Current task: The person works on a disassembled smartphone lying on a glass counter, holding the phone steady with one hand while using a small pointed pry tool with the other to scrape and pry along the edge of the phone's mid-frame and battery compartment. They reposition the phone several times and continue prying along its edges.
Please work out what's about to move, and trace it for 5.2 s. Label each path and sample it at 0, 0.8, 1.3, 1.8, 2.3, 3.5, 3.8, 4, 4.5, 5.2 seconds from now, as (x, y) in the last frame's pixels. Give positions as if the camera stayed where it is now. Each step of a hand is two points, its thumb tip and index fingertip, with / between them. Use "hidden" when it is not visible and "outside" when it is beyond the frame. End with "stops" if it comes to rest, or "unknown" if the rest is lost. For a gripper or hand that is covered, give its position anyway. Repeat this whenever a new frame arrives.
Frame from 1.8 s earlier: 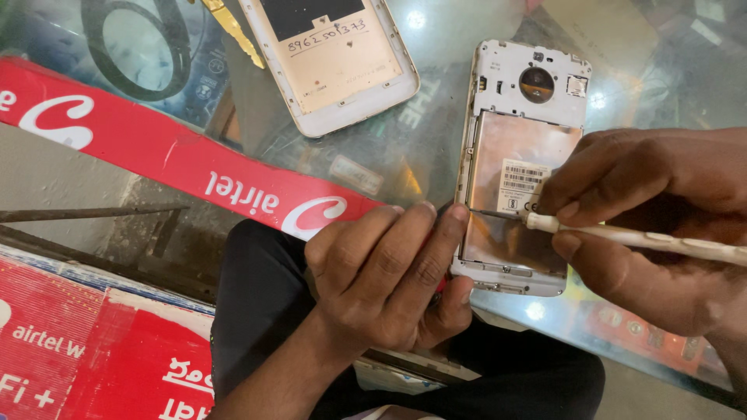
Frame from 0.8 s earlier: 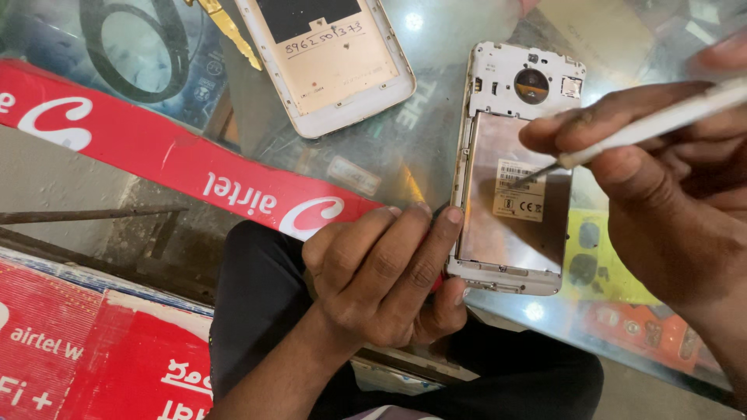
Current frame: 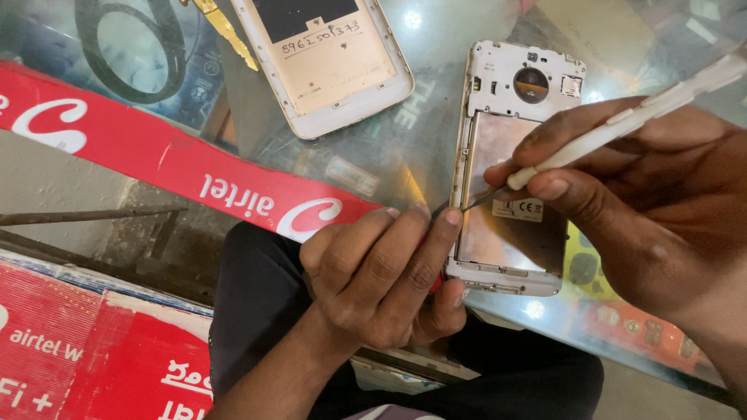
white screwdriver with black cap: (624, 124) (619, 136) (581, 115) (599, 121) (608, 130) (615, 133) (614, 130) (606, 135) (586, 133) (584, 153)
right hand: (539, 167)/(533, 155) (524, 177)/(522, 168) (537, 186)/(735, 23) (513, 178)/(527, 158) (508, 188)/(516, 165) (488, 186)/(512, 175) (506, 186)/(524, 159) (493, 194)/(522, 151) (482, 203)/(508, 165) (476, 225)/(513, 168)

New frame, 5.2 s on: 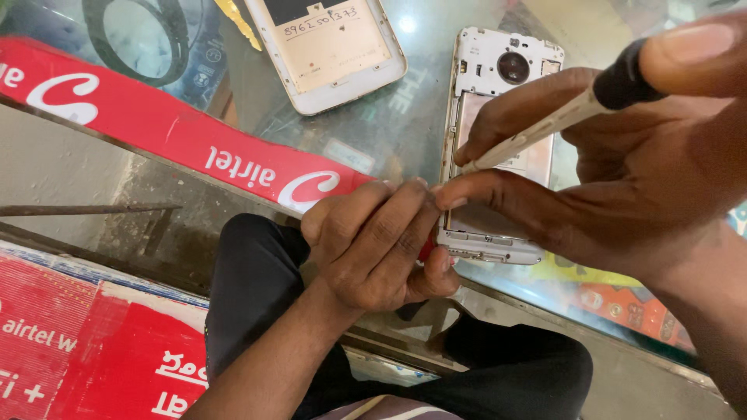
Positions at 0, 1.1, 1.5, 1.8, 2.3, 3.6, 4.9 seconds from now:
white screwdriver with black cap: (554, 123) (541, 109) (549, 135) (551, 111) (551, 126) (564, 128) (574, 118)
left hand: (449, 241)/(433, 198) (447, 241)/(432, 196) (450, 242)/(429, 203) (446, 244)/(433, 197) (450, 244)/(446, 209) (450, 243)/(456, 205) (440, 249)/(455, 209)
right hand: (461, 194)/(493, 137) (471, 181)/(482, 113) (460, 195)/(485, 141) (477, 179)/(478, 135) (492, 176)/(485, 156) (458, 183)/(498, 148) (447, 180)/(490, 149)

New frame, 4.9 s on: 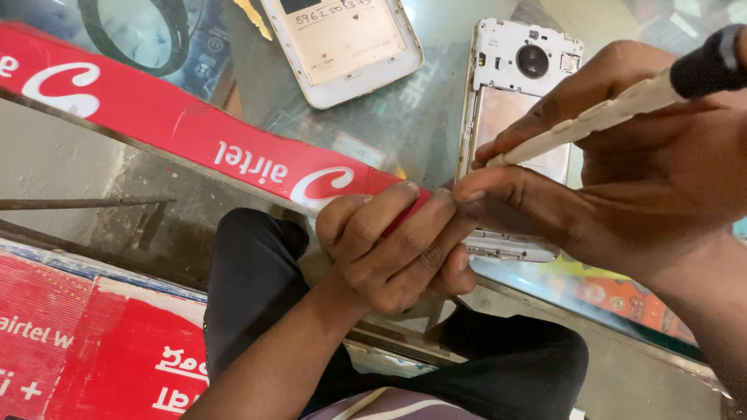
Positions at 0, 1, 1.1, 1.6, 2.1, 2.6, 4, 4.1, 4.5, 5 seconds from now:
white screwdriver with black cap: (601, 117) (582, 114) (588, 126) (611, 128) (597, 118) (605, 123) (733, 42) outside (717, 42) (610, 82)
left hand: (455, 247)/(469, 206) (451, 245)/(473, 198) (451, 247)/(472, 201) (455, 243)/(475, 198) (455, 243)/(468, 205) (465, 244)/(472, 203) (456, 247)/(440, 191) (451, 243)/(444, 180) (447, 246)/(449, 180) (475, 286)/(489, 218)
right hand: (466, 178)/(512, 147) (500, 158)/(484, 152) (482, 171)/(497, 153) (512, 165)/(513, 147) (486, 172)/(516, 133) (474, 178)/(518, 140) (669, 104)/(655, 98) (673, 96)/(665, 83) (666, 91)/(675, 67) (652, 85)/(684, 52)

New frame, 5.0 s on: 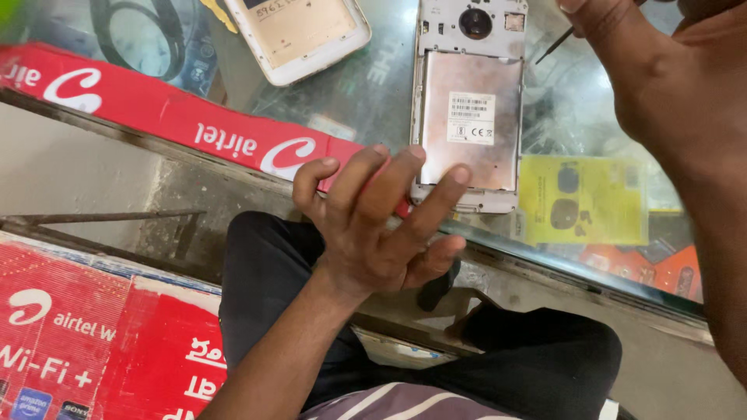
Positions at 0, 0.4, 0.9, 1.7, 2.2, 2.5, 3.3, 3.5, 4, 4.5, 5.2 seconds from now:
white smartphone without back cover: (469, 102) (469, 102) (469, 102) (469, 102) (469, 102) (483, 105) (542, 72) (535, 78) (532, 94) (523, 104) (524, 104)
white screwdriver with black cap: (566, 35) outside outside outside outside outside outside outside outside outside outside
left hand: (444, 243)/(452, 177) (446, 233)/(451, 170) (442, 240)/(443, 164) (434, 243)/(433, 167) (458, 240)/(423, 156) (491, 212)/(460, 156) (470, 82)/(473, 21) (470, 97)/(477, 57) (466, 101)/(475, 84) (470, 100)/(477, 83) (441, 112)/(461, 90)
right hand: (607, 32)/outside (614, 10)/outside outside outside outside (496, 35)/(525, 7) (577, 55)/outside (571, 56)/outside (578, 52)/(566, 36) (562, 63)/(564, 71) (549, 78)/(557, 50)

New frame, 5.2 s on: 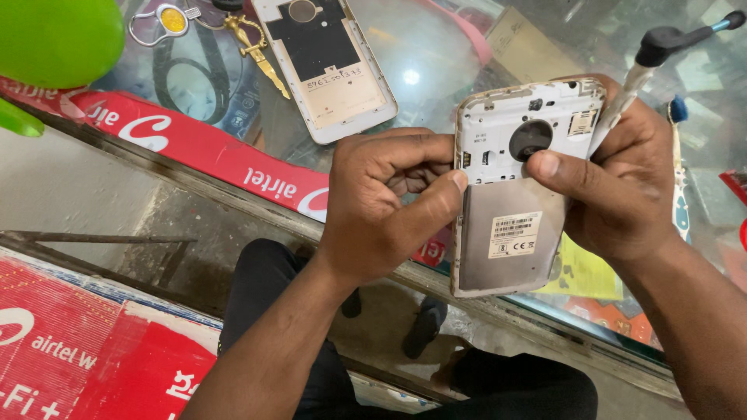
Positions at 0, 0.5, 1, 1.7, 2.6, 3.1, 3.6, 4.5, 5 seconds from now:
white smartphone without back cover: (521, 184) (518, 186) (527, 181) (531, 184) (512, 160) (512, 165) (509, 166) (506, 164) (496, 162)
white screwdriver with black cap: (613, 117) (597, 117) (621, 129) (632, 102) (608, 230) (611, 229) (611, 221) (654, 222) (719, 161)
left hand: (454, 183)/(471, 167) (457, 179)/(475, 155) (462, 170)/(473, 157) (475, 176)/(503, 148) (461, 153)/(482, 112) (461, 156)/(483, 112) (462, 158)/(486, 120) (454, 147)/(473, 118) (437, 139)/(467, 121)
right hand: (538, 163)/(544, 143) (540, 161)/(540, 138) (537, 148)/(546, 112) (587, 105)/(562, 145) (532, 179)/(564, 175) (532, 183)/(568, 185) (530, 186)/(565, 180) (579, 166)/(610, 169) (648, 132)/(656, 156)

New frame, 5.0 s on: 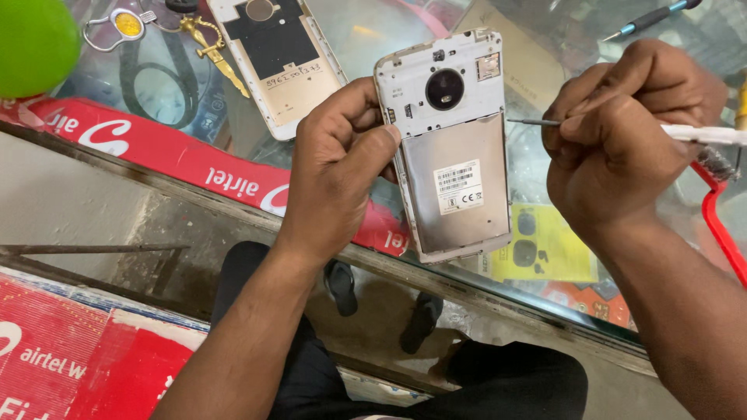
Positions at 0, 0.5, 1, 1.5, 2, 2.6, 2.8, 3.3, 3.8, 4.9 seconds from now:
white smartphone without back cover: (449, 146) (444, 145) (446, 143) (433, 112) (448, 106) (462, 92) (462, 97) (454, 111) (471, 82) (454, 91)
white screwdriver with black cap: (665, 133) (660, 150) (607, 167) (572, 108) (586, 121) (595, 120) (583, 125) (576, 142) (576, 135) (588, 141)
left hand: (391, 126)/(420, 107) (384, 129)/(412, 104) (393, 125)/(416, 94) (371, 106)/(392, 65) (388, 104)/(390, 60) (419, 135)/(369, 20) (416, 147)/(372, 36) (409, 155)/(372, 67) (439, 134)/(406, 33) (428, 120)/(424, 109)
right hand: (599, 109)/(607, 132) (598, 126)/(599, 139) (549, 126)/(537, 121) (489, 122)/(516, 103) (490, 126)/(532, 124) (504, 100)/(546, 107) (487, 102)/(537, 108) (476, 125)/(534, 144) (496, 103)/(537, 128) (494, 109)/(544, 136)

